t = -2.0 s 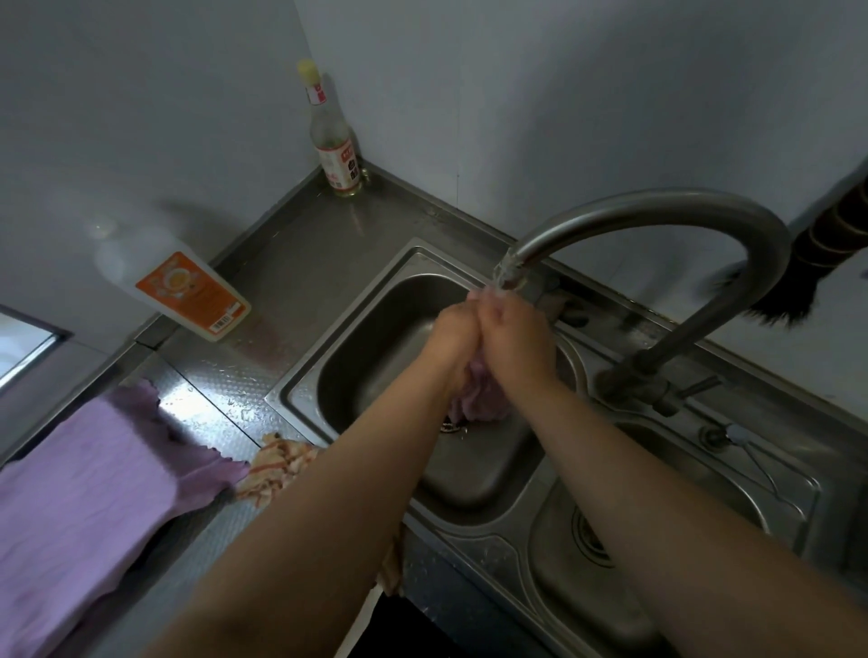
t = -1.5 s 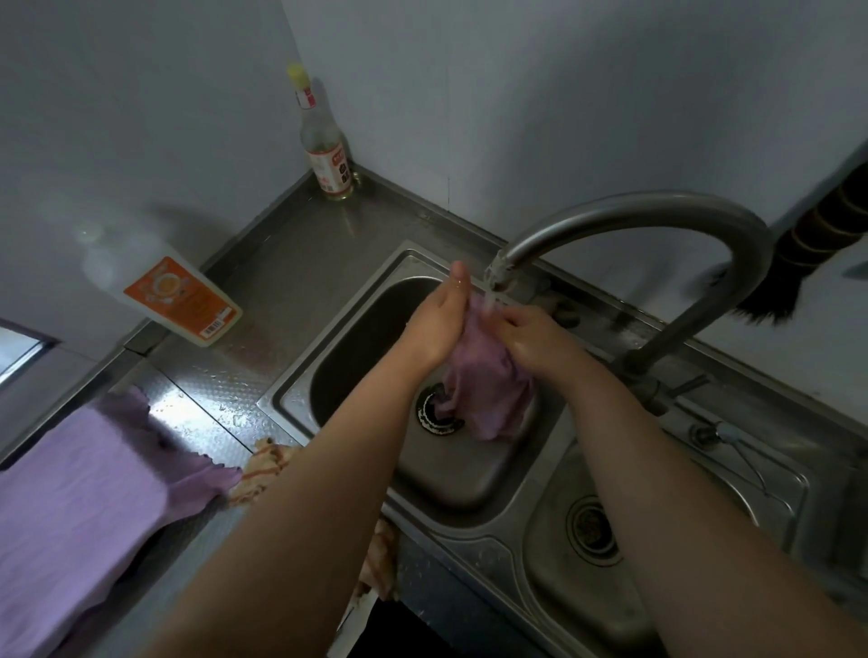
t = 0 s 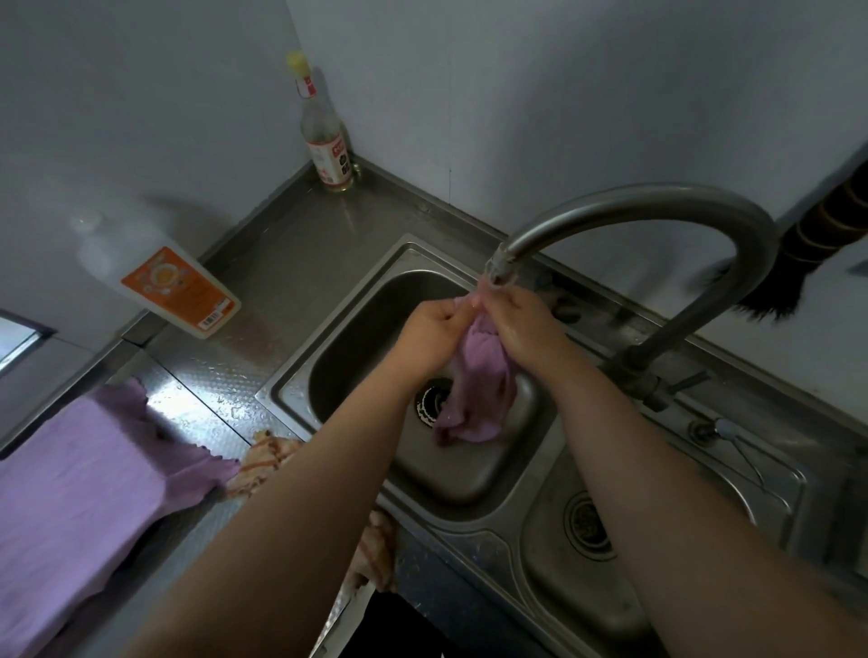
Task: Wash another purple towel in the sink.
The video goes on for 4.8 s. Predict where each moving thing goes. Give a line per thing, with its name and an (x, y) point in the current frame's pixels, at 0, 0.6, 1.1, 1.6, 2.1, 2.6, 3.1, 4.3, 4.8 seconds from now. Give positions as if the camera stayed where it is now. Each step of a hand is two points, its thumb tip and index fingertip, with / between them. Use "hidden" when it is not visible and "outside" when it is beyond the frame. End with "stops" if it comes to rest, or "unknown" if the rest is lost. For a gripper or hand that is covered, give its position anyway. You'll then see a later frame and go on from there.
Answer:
small purple towel: (479, 370) (463, 361) (478, 373) (458, 351) (485, 393) (472, 359) (471, 377) (468, 359) (467, 337)
left hand: (477, 295)/(478, 332) (440, 306)/(459, 302) (491, 294)/(501, 334) (417, 265)/(421, 286) (477, 279)/(496, 299) (463, 304)/(462, 329) (471, 294)/(493, 311) (465, 302)/(478, 326) (455, 253)/(474, 266)
right hand: (474, 282)/(456, 300) (495, 299)/(483, 327) (495, 284)/(488, 315) (501, 327)/(494, 344) (467, 268)/(465, 311) (476, 321)/(486, 321) (466, 276)/(463, 307) (484, 288)/(476, 305) (487, 298)/(448, 322)

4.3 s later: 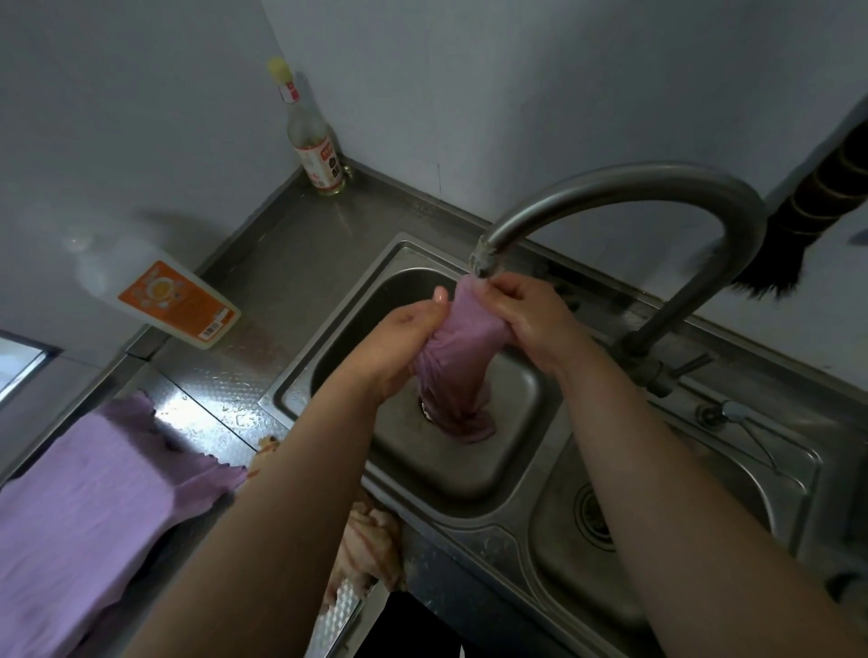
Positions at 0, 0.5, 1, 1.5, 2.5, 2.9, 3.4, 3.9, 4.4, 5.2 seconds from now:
small purple towel: (460, 354) (458, 333) (462, 341) (484, 349) (450, 316) (497, 336) (475, 311) (461, 363) (471, 336) (463, 299)
left hand: (453, 297)/(469, 321) (440, 248)/(460, 260) (433, 271)/(439, 282) (468, 291)/(480, 294) (395, 237)/(415, 230) (463, 320)/(445, 313) (407, 236)/(441, 275) (455, 282)/(474, 292) (466, 276)/(488, 313) (460, 270)/(472, 267)
right hand: (472, 282)/(464, 299) (475, 292)/(441, 318) (472, 274)/(456, 313) (482, 268)/(477, 300) (465, 383)/(471, 376) (497, 288)/(481, 310) (491, 295)/(498, 318) (462, 283)/(453, 315) (484, 283)/(485, 317) (466, 367)/(460, 353)

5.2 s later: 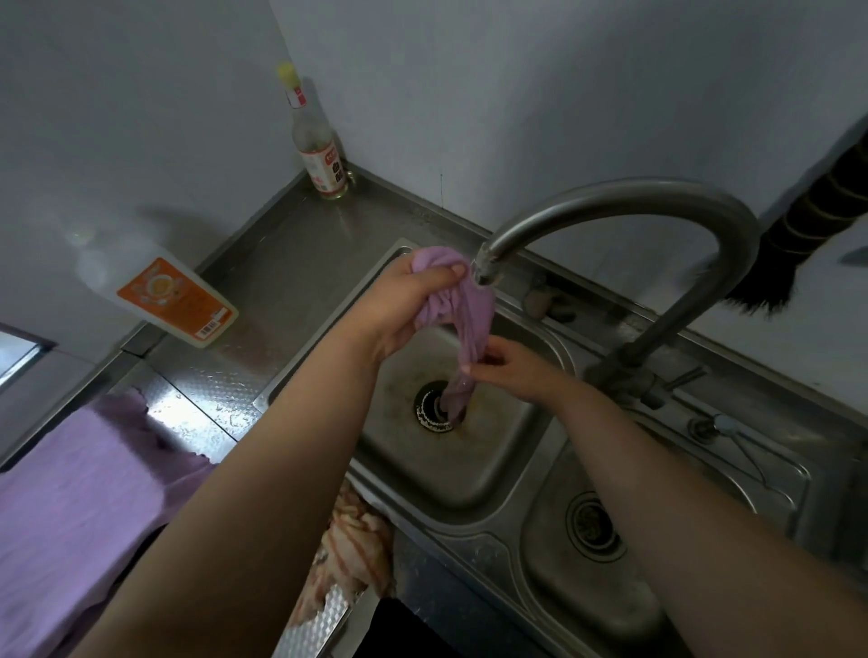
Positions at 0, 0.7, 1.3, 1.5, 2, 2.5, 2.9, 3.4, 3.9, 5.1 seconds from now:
small purple towel: (462, 305) (467, 323) (472, 328) (464, 320) (453, 333) (458, 348) (460, 321) (452, 323) (462, 362) (462, 324)
left hand: (460, 277)/(472, 274) (449, 286)/(459, 294) (461, 285)/(481, 300) (423, 276)/(434, 323) (433, 302)/(454, 311) (454, 295)/(469, 322) (461, 316)/(455, 328) (421, 309)/(436, 316) (446, 316)/(462, 350) (432, 319)/(433, 314)
right hand: (463, 373)/(457, 359) (472, 286)/(464, 321) (486, 280)/(481, 317) (494, 279)/(487, 310) (458, 285)/(456, 314) (461, 294)/(458, 334) (467, 282)/(471, 323) (478, 313)/(473, 294) (459, 252)/(450, 289) (513, 275)/(483, 294)

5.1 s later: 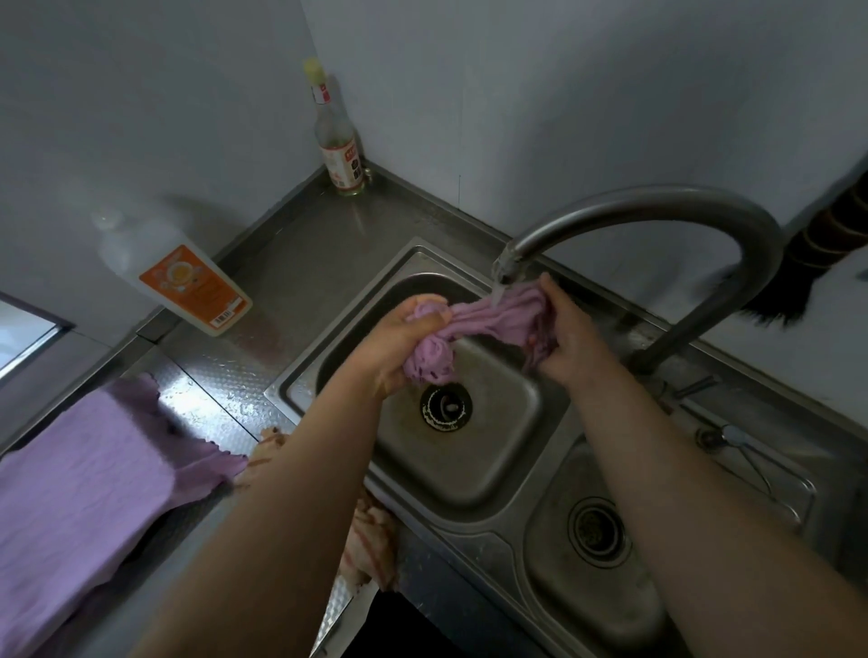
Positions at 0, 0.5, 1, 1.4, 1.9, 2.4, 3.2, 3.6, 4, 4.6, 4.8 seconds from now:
small purple towel: (479, 323) (473, 341) (491, 337) (474, 326) (463, 332) (473, 350) (458, 315) (469, 345) (492, 351) (458, 346) (461, 335)
left hand: (450, 317)/(451, 311) (468, 277)/(488, 302) (488, 288)/(499, 304) (467, 273)/(485, 295) (466, 280)/(481, 299) (473, 297)/(487, 321) (417, 281)/(450, 286) (451, 285)/(482, 308) (494, 308)/(505, 326) (437, 315)/(470, 314) (455, 300)/(479, 304)
right hand: (532, 277)/(500, 294) (465, 279)/(464, 311) (494, 271)/(486, 295) (472, 277)/(466, 305) (469, 276)/(460, 312) (471, 281)/(466, 314) (501, 293)/(480, 301) (469, 263)/(463, 308) (497, 284)/(496, 307) (465, 332)/(445, 299) (481, 333)/(462, 304)

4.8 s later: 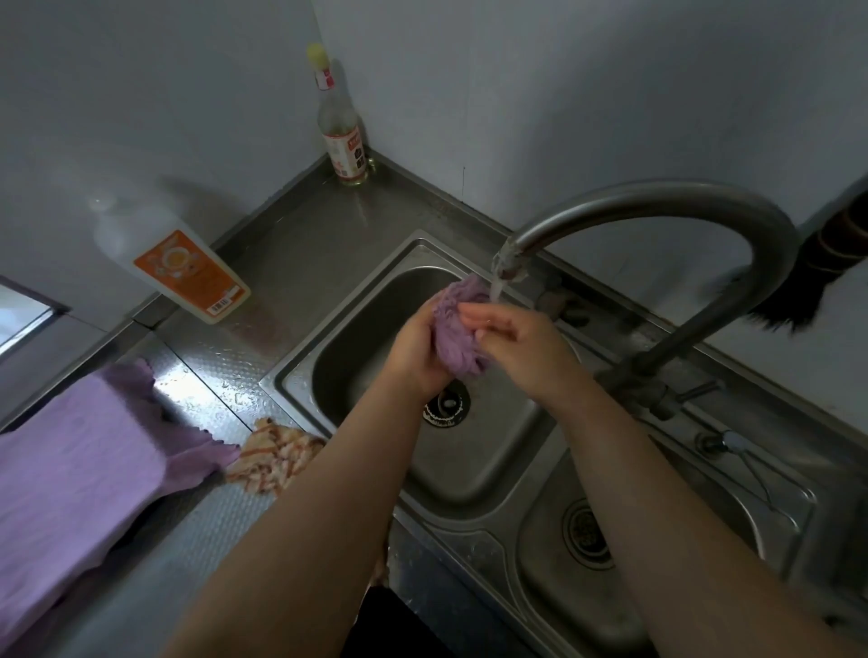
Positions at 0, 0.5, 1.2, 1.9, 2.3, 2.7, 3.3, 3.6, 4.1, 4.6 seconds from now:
small purple towel: (458, 330) (486, 348) (480, 324) (447, 331) (483, 334) (490, 344) (468, 341) (488, 353) (494, 347) (461, 323)
left hand: (453, 294)/(478, 298) (492, 325)/(502, 322) (468, 338)/(482, 347) (438, 279)/(439, 282) (486, 303)/(501, 329) (490, 319)/(488, 356) (486, 385)/(489, 337) (484, 376)/(483, 383) (464, 426)/(483, 413) (448, 295)/(490, 309)
right hand: (479, 329)/(461, 298) (490, 280)/(477, 293) (553, 231)/(523, 245) (481, 366)/(478, 352) (463, 293)/(459, 288) (491, 284)/(485, 298) (464, 316)/(458, 295) (517, 268)/(515, 271) (515, 255)/(516, 259) (456, 355)/(458, 304)

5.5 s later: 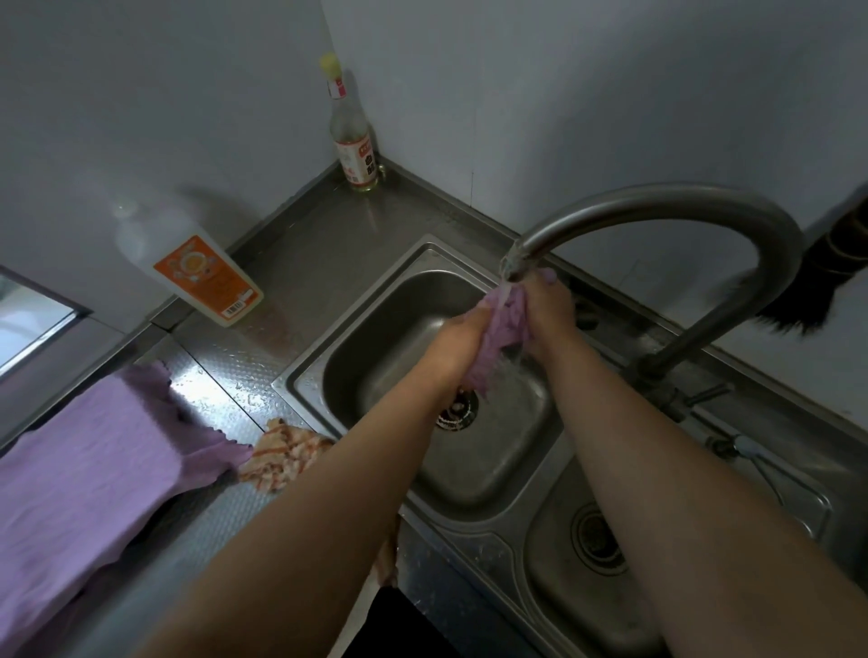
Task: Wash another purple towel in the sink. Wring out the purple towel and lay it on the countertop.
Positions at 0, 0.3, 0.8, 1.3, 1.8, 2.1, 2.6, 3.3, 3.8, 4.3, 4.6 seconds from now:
small purple towel: (502, 330) (489, 326) (511, 338) (515, 345) (610, 417) (558, 409) (448, 384) (458, 377) (467, 406) (438, 420) (437, 472)
metal faucet lever: (709, 395) (709, 395) (709, 395) (709, 395) (717, 396) (732, 407) (710, 427) (710, 427) (710, 427) (710, 427) hidden
left hand: (479, 302)/(500, 330) (442, 286)/(460, 288) (521, 301)/(530, 327) (492, 320)/(514, 344) (570, 439)/(561, 406) (488, 453)/(483, 423) (424, 347)/(493, 386) (436, 389)/(483, 320) (466, 359)/(469, 337) (470, 458)/(443, 467) (483, 513)/(491, 497)
right hand: (520, 270)/(511, 285) (525, 316)/(500, 328) (497, 286)/(490, 304) (550, 292)/(529, 304) (676, 390)/(702, 377) (638, 358)/(632, 388) (444, 411)/(451, 379) (460, 393)/(466, 376) (423, 403)/(450, 407) (458, 407)/(445, 359) (468, 406)/(460, 402)

